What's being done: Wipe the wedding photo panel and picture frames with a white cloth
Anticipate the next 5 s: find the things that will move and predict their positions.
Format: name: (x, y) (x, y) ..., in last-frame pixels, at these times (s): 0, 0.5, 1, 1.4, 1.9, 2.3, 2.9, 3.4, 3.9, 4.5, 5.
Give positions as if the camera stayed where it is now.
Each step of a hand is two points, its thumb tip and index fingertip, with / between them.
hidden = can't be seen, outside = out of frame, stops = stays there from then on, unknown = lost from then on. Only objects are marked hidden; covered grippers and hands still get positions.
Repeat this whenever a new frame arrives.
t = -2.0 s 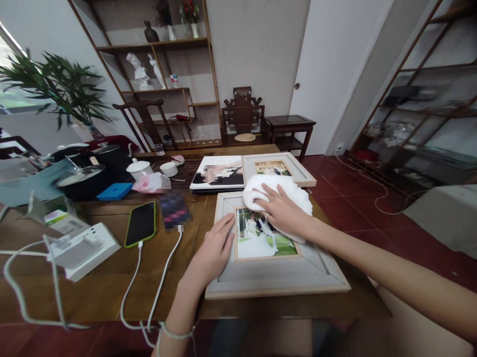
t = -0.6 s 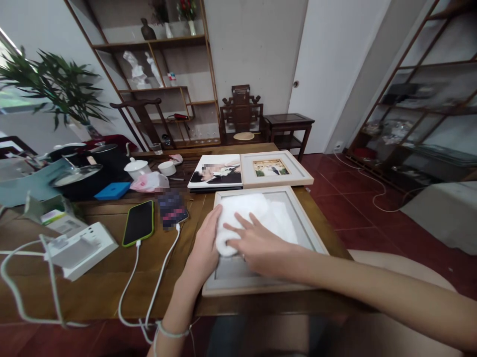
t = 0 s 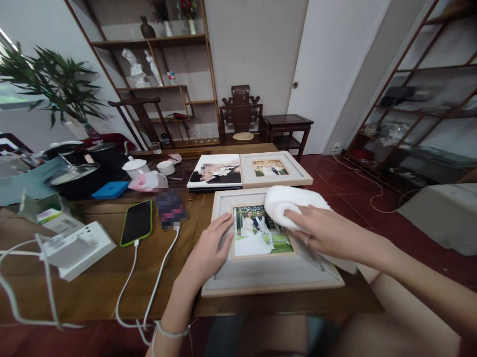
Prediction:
folded white cloth: (300, 212) (248, 195) (292, 186) (291, 215) (288, 204) (295, 224) (280, 191) (289, 256) (279, 202) (275, 211) (286, 253)
right hand: (302, 229)/(287, 225) (249, 212)/(232, 208) (298, 201)/(279, 201) (288, 237)/(268, 230) (281, 224)/(269, 214) (288, 255)/(272, 246) (270, 208)/(260, 203) (286, 296)/(264, 287) (268, 221)/(255, 218) (266, 232)/(251, 226) (283, 286)/(262, 290)

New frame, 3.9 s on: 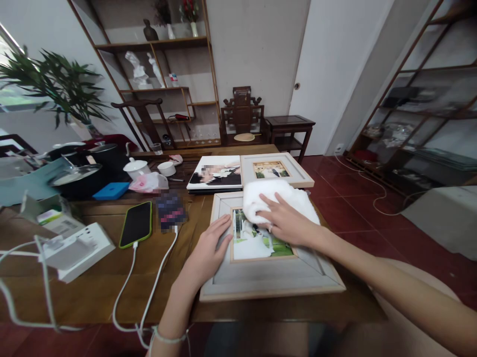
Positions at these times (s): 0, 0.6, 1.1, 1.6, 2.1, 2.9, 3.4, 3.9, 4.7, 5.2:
folded white cloth: (279, 205) (275, 214) (286, 258) (274, 199) (289, 279) (272, 232) (285, 211) (259, 249) (257, 189) (291, 197)
left hand: (232, 234)/(236, 220) (232, 234)/(236, 220) (232, 234)/(235, 220) (233, 235)/(236, 220) (232, 234)/(235, 221) (229, 233)/(234, 221) (229, 232)/(233, 219) (217, 228)/(223, 210) (233, 240)/(235, 222) (233, 240)/(236, 221)
right hand: (268, 224)/(255, 221) (266, 236)/(251, 229) (282, 293)/(260, 296) (268, 219)/(252, 211) (284, 325)/(261, 320) (267, 260)/(248, 259) (275, 227)/(256, 217) (250, 288)/(228, 280) (264, 205)/(241, 200) (297, 206)/(274, 207)

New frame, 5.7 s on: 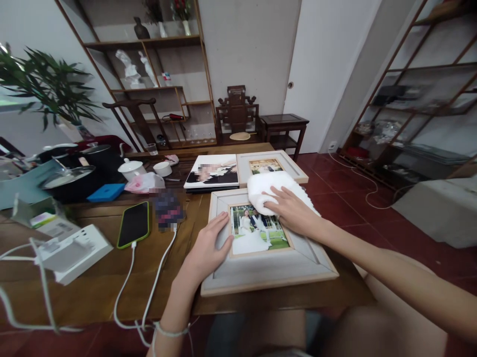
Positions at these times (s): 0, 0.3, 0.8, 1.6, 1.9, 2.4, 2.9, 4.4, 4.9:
folded white cloth: (279, 196) (300, 250) (278, 192) (282, 211) (274, 198) (285, 250) (273, 205) (273, 209) (245, 209)
left hand: (233, 235)/(231, 216) (232, 231)/(230, 216) (231, 230)/(232, 216) (229, 229)/(231, 216) (229, 230)/(231, 217) (229, 229)/(232, 217) (229, 230)/(233, 216) (225, 227)/(230, 214) (221, 228)/(217, 217)
right hand: (284, 211)/(263, 207) (296, 282)/(268, 265) (279, 210)/(264, 202) (272, 231)/(258, 221) (261, 217)/(253, 212) (279, 287)/(262, 277) (260, 227)/(249, 223) (254, 227)/(244, 219) (234, 234)/(225, 231)

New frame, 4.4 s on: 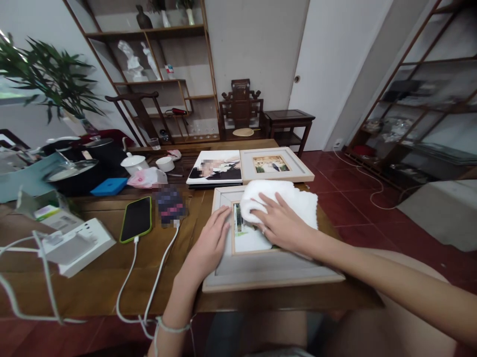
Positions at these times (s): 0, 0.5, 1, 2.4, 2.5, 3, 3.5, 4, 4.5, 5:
folded white cloth: (278, 207) (249, 206) (272, 243) (300, 242) (301, 257) (281, 194) (291, 237) (285, 216) (286, 202) (291, 255)
left hand: (228, 224)/(233, 211) (224, 225)/(220, 214) (235, 227)/(232, 218) (240, 232)/(237, 214) (239, 232)/(237, 213) (236, 229)/(237, 214) (234, 226)/(238, 213) stops
right hand: (258, 225)/(247, 216) (237, 232)/(228, 228) (265, 291)/(250, 281) (302, 271)/(277, 267) (306, 293)/(278, 289) (271, 208)/(258, 204) (285, 264)/(264, 256) (276, 239)/(261, 236) (278, 225)/(260, 217) (284, 290)/(264, 289)

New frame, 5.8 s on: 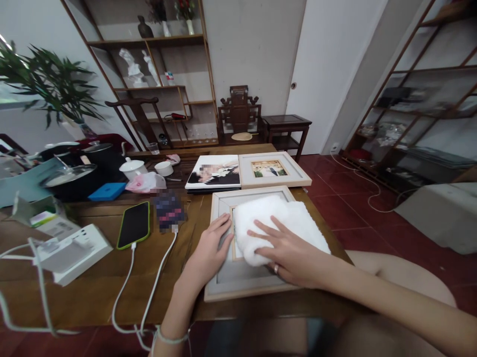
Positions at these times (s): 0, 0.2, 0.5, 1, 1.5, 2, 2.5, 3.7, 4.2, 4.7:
folded white cloth: (277, 230) (283, 256) (287, 224) (267, 255) (307, 230) (249, 201) (295, 203) (294, 278) (280, 197) (279, 256)
right hand: (272, 264)/(253, 258) (280, 300)/(256, 291) (277, 248)/(258, 239) (241, 301)/(232, 285) (305, 251)/(286, 239) (254, 216)/(234, 217) (302, 223)/(281, 221) (288, 319)/(259, 301) (265, 212)/(255, 207) (271, 292)/(249, 276)

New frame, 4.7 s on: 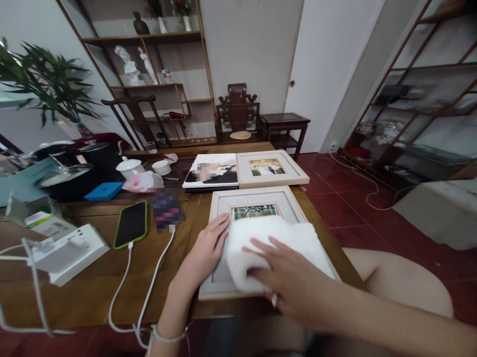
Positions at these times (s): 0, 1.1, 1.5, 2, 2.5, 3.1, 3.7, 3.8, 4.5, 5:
folded white cloth: (276, 254) (282, 202) (259, 245) (293, 211) (295, 267) (276, 202) (277, 224) (273, 211) (279, 226) (270, 208)
left hand: (228, 232)/(235, 220) (224, 229)/(228, 212) (216, 232)/(222, 208) (226, 231)/(233, 221) stops
right hand: (267, 289)/(245, 274) (263, 215)/(249, 205) (250, 282)/(233, 278) (283, 225)/(270, 218) (282, 307)/(260, 296) (260, 218)/(251, 215) (264, 244)/(251, 236) (260, 226)/(251, 218) (267, 263)/(253, 253) (262, 230)/(246, 224)

